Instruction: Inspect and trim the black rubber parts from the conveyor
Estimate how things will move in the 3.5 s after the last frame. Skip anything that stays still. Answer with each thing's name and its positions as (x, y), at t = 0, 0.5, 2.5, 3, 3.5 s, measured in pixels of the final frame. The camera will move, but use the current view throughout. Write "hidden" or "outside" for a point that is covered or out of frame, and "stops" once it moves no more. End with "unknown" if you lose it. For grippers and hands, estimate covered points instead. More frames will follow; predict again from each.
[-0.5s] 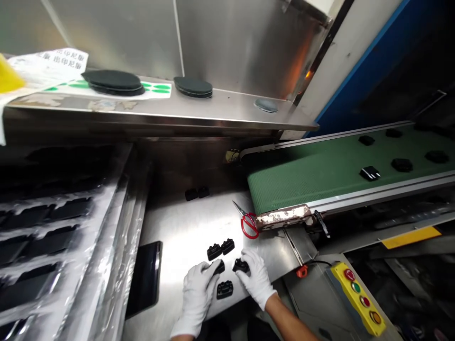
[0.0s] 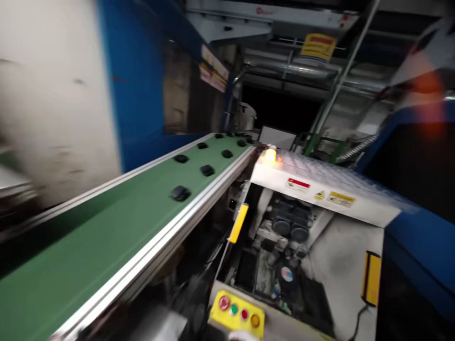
small black molded part: outside (285, 232) hidden hidden hidden
small black molded part: outside (305, 242) hidden hidden hidden

